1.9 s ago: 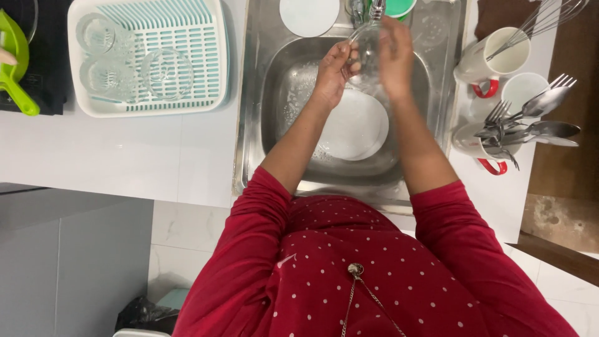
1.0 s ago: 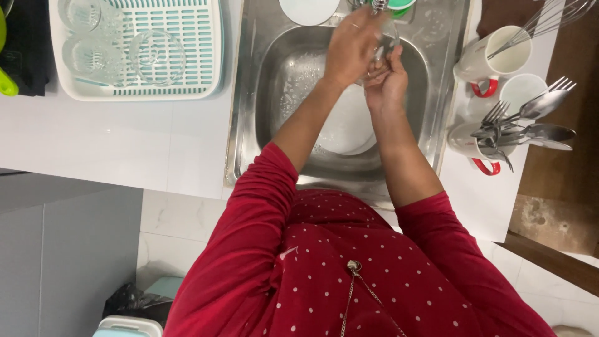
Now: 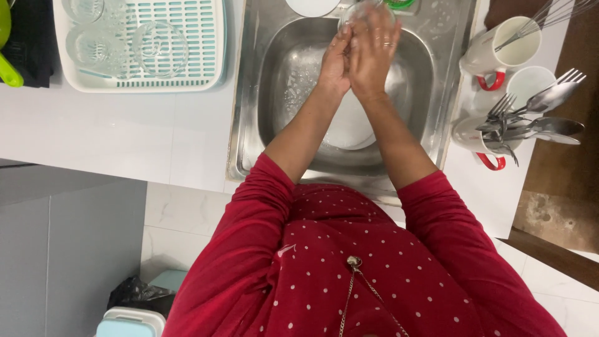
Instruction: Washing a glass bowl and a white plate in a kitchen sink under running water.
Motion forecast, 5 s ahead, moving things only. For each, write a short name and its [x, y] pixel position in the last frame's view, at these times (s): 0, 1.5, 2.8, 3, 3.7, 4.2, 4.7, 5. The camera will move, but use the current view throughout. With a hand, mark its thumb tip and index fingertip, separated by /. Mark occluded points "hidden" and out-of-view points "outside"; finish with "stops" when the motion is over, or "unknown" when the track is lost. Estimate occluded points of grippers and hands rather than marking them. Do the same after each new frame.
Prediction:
clear glass bowl: [367, 28] [377, 40] [367, 28] [364, 33] [358, 38] [366, 35] [370, 46] [373, 43]
left hand: [350, 31]/[351, 27] [360, 38]/[356, 11] [360, 36]/[345, 8] [353, 33]/[345, 9] [351, 36]/[336, 21] [352, 30]/[351, 19] [355, 31]/[362, 26] [367, 33]/[364, 11]
right hand: [365, 35]/[361, 13] [369, 64]/[361, 49] [364, 63]/[355, 63] [349, 64]/[349, 59] [361, 65]/[357, 70] [356, 66]/[354, 64] [362, 81]/[356, 55] [375, 53]/[374, 48]

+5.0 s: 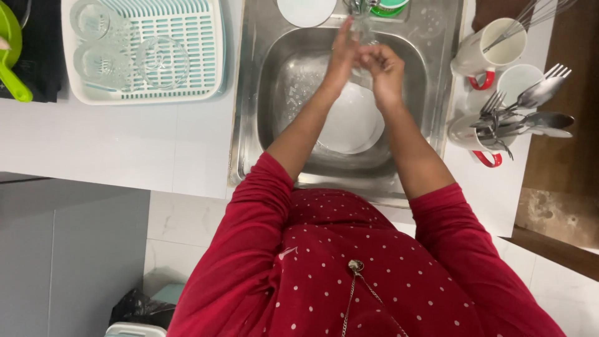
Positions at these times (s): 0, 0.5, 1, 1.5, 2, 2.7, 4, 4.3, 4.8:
clear glass bowl: [362, 49] [372, 49] [366, 41] [356, 39] [374, 35] [367, 38] [350, 53] [351, 54] [345, 50]
left hand: [355, 39]/[352, 19] [387, 21]/[387, 21] [348, 22]/[353, 24] [355, 43]/[356, 39] [340, 64]/[368, 40] [359, 69]/[384, 41] [333, 56]/[328, 31] [338, 57]/[336, 29] [330, 42]/[334, 28]
right hand: [364, 58]/[363, 53] [384, 47]/[383, 35] [398, 30]/[385, 33] [364, 27]/[352, 13] [388, 27]/[396, 10] [391, 26]/[382, 19] [371, 46]/[363, 42] [369, 54]/[363, 46] [321, 77]/[327, 55]

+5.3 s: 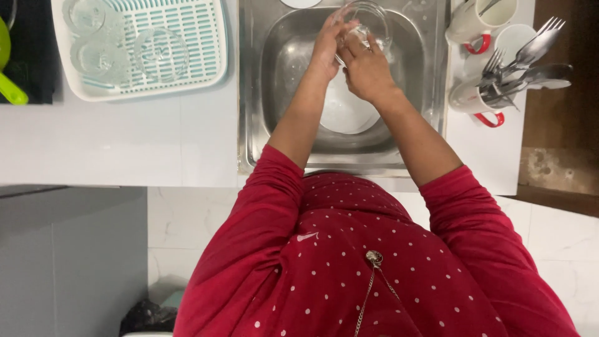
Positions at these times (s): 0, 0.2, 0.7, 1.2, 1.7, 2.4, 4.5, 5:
clear glass bowl: [361, 30] [363, 30] [354, 34] [368, 29] [369, 28] [354, 19] [358, 34] [366, 31]
left hand: [353, 20]/[350, 5] [349, 20]/[340, 10] [337, 24]/[336, 15] [351, 17]/[354, 7] [338, 15]/[355, 19] [346, 15]/[351, 9] [352, 27]/[347, 33] unknown
right hand: [349, 67]/[339, 40] [356, 62]/[355, 54] [364, 64]/[351, 41] [353, 60]/[347, 29] [384, 22]/[383, 21] [354, 14]/[347, 5] [377, 14]/[361, 17] [377, 38]/[371, 19]

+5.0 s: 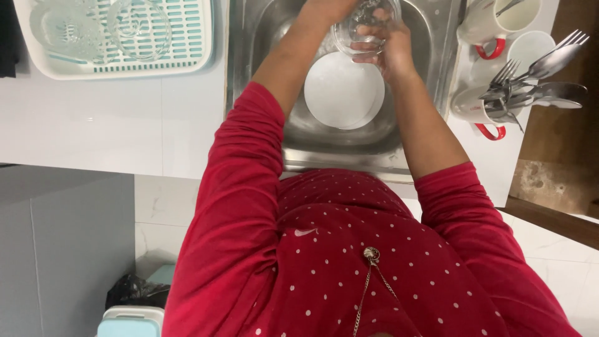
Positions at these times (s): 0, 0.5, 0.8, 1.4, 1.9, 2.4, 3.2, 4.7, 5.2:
clear glass bowl: [365, 26] [375, 24] [357, 21] [361, 23] [357, 14] [361, 12] [378, 12] [373, 38] [358, 22]
right hand: [377, 36]/[372, 13] [397, 11]/[388, 8] [392, 1]/[361, 14] [386, 3]/[357, 22] [384, 10]/outside outside [362, 34]/[362, 24] [388, 29]/[391, 28] outside/[380, 6]

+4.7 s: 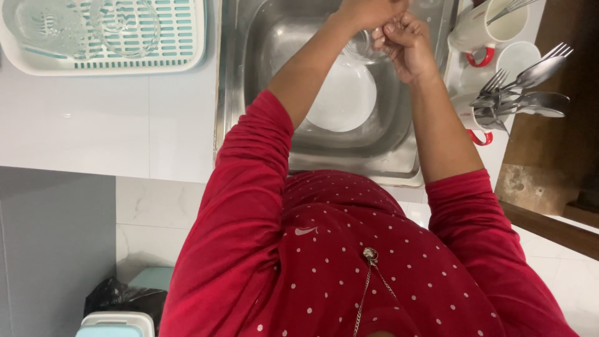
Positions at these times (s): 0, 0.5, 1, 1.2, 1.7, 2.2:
clear glass bowl: [367, 36] [352, 20] [350, 14] [353, 13] [363, 10] [366, 7]
right hand: [382, 28]/[385, 27] outside/[374, 4] unknown

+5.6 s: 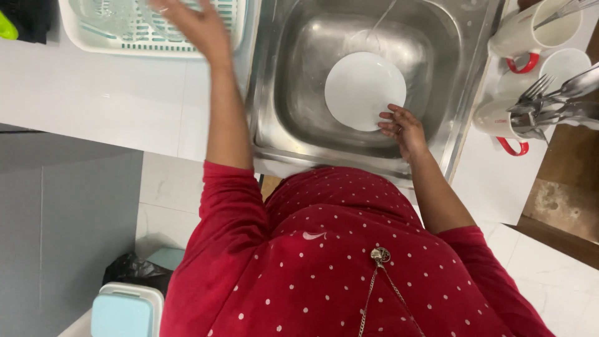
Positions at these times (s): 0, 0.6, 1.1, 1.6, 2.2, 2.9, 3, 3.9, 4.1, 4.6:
small white plate: hidden hidden outside [392, 22] [409, 19] [395, 19] [393, 15] [403, 8] [390, 12] [390, 10]
right hand: [396, 111]/[388, 107] [397, 116]/[389, 110] [396, 114]/[389, 108] [416, 75]/[409, 71] [430, 25]/[426, 18] [420, 25]/[407, 32] [424, 22]/[411, 34] [429, 19]/[414, 19] [420, 20]/[403, 19] [422, 21]/[407, 23]

